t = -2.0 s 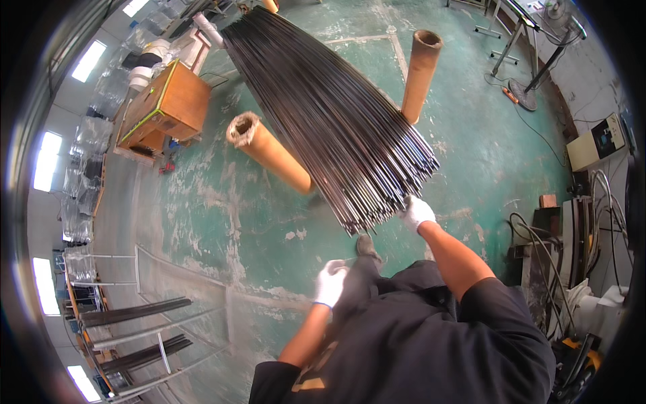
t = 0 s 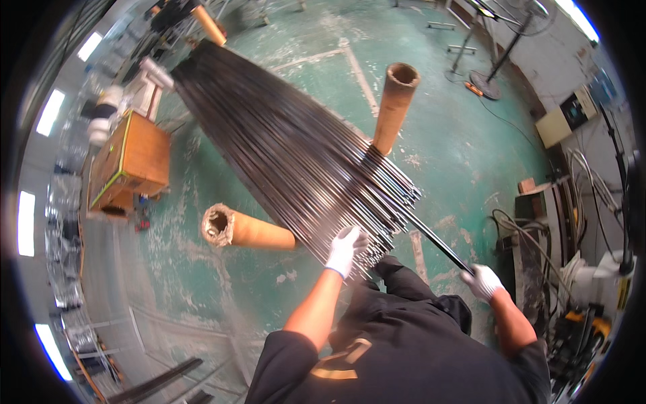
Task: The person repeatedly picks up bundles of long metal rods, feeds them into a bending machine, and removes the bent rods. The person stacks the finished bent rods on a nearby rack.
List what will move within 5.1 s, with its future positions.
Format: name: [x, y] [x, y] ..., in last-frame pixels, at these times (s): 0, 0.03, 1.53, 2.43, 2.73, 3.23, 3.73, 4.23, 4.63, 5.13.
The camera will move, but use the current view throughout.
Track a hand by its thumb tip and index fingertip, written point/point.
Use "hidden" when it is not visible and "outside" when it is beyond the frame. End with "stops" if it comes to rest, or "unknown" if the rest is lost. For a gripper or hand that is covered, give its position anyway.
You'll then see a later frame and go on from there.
bundle of long dark metal rods: [353, 172] [363, 180] [577, 326] [572, 347] [572, 349] [571, 350] [576, 331] [585, 307] [578, 291] [583, 291]
left hand: [356, 229]/[358, 229] [358, 223]/[361, 224] [599, 241]/[599, 241] [596, 266]/[593, 275] [595, 249]/[595, 257] [595, 268]/[593, 273] [596, 277]/[593, 281] [592, 228]/[588, 236] [569, 135]/[566, 141] [575, 140]/[574, 144]
right hand: [461, 277]/[470, 275] [471, 292]/[481, 289] [555, 380]/[553, 379] [564, 375]/[565, 371] [565, 374]/[565, 370] [555, 382]/[554, 379] [539, 380]/[537, 376] [525, 365]/[523, 362] [505, 358]/[502, 356] [520, 347]/[516, 347]

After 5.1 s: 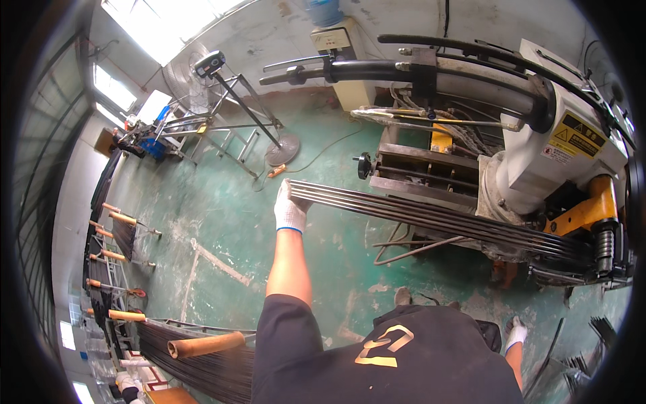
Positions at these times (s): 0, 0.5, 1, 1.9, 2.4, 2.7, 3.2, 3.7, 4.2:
bundle of long dark metal rods: [510, 237] [544, 252] [570, 262] [570, 262] [594, 255] [586, 245] [589, 249] [595, 255] [597, 255]
left hand: [282, 182]/[292, 178] [276, 186]/[287, 179] [352, 242]/[371, 239] [466, 269]/[473, 268] [458, 232]/[470, 231] [471, 214]/[484, 202] [594, 126]/[577, 118] unknown
right hand: [517, 315]/[513, 319] [511, 332]/[507, 335] [530, 305]/[529, 308] [550, 335]/[547, 338] [616, 268]/[611, 263] [621, 257]/[615, 250] [618, 245]/[613, 240] stops

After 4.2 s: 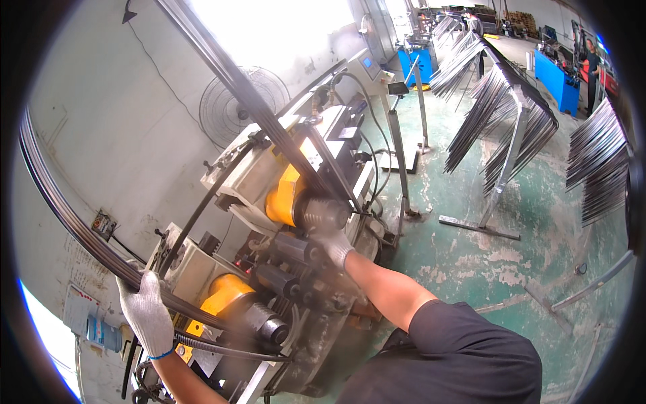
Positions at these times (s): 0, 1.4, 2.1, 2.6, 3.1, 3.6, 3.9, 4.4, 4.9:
bundle of long dark metal rods: [311, 281] [309, 275] [307, 284] [312, 289] [316, 293] [478, 231] [540, 148] [537, 100] hidden
left hand: [146, 276]/[138, 265] [140, 279]/[131, 269] [141, 296]/[133, 282] [140, 298]/[135, 287] [137, 318]/[130, 306] [350, 386]/[352, 372] [467, 296]/[467, 292] [496, 239]/[490, 239] [502, 335]/[498, 333]
right hand: [316, 239]/[311, 233] [314, 239]/[311, 235] [318, 247]/[317, 243] [318, 247]/[317, 245] [325, 246]/[325, 242] [491, 178]/[491, 185] [531, 113]/[531, 113] [523, 92]/[523, 91] [508, 212]/[508, 207]

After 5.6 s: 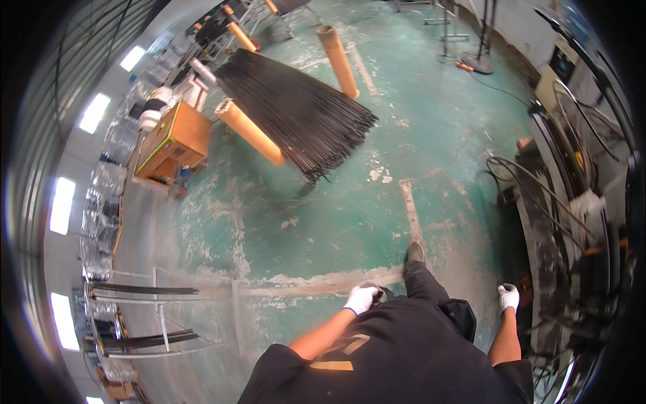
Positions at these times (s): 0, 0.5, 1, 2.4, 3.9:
left hand: [373, 288]/[375, 284] [333, 215]/[334, 212] [268, 187]/[269, 186] [297, 153]/[300, 151] [381, 66]/[387, 71]
right hand: [499, 286]/[503, 284] [389, 158]/[395, 153] [342, 133]/[352, 122] [331, 115]/[339, 120] [514, 365]/[521, 370]

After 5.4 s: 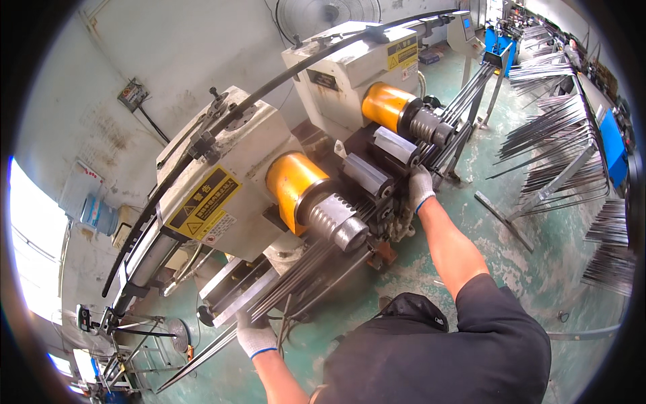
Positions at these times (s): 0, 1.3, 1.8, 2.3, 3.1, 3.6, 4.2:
bundle of long dark metal rods: [365, 232] [289, 288] [281, 296] [274, 301] [376, 237] stops
left hand: [237, 312]/[245, 306] [218, 349]/[229, 330] [167, 392]/[171, 383] [171, 382]/[171, 378] [191, 395]/[198, 384] [314, 336]/[311, 335] [310, 330]/[318, 325]
right hand: [410, 164]/[405, 163] [448, 217]/[443, 204] [431, 275]/[430, 279] [422, 271]/[417, 274] [409, 270]/[409, 273] [411, 238]/[415, 243] [464, 289]/[470, 296]

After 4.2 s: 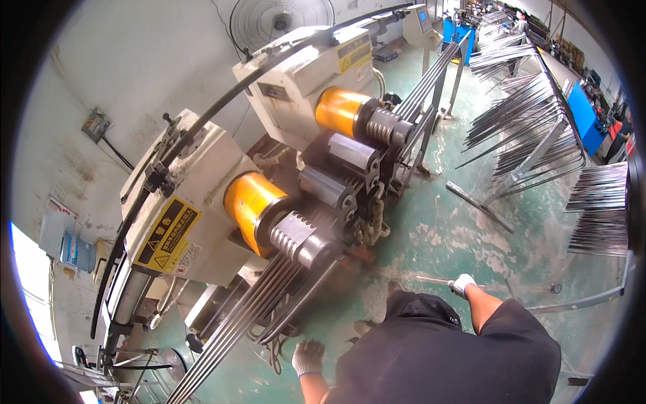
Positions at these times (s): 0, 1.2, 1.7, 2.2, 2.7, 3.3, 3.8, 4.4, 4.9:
bundle of long dark metal rods: [348, 207] [329, 204] [316, 203] [306, 197] [300, 203] [306, 201] [321, 206] [324, 219] [319, 220]
left hand: [297, 344]/[304, 338] [115, 337]/[123, 322] [104, 197]/[109, 195] [150, 144]/[135, 125] [137, 152]/[123, 133] [136, 138]/[129, 131] [126, 150]/[122, 141] [159, 192]/[142, 167] [157, 192]/[145, 178]
right hand: [448, 283]/[455, 288] [367, 148]/[362, 150] [352, 149]/[353, 150] [348, 153]/[350, 147] [337, 157]/[338, 152] [343, 156]/[344, 156] [359, 152]/[359, 151] [359, 164]/[357, 163] [356, 166]/[353, 163]

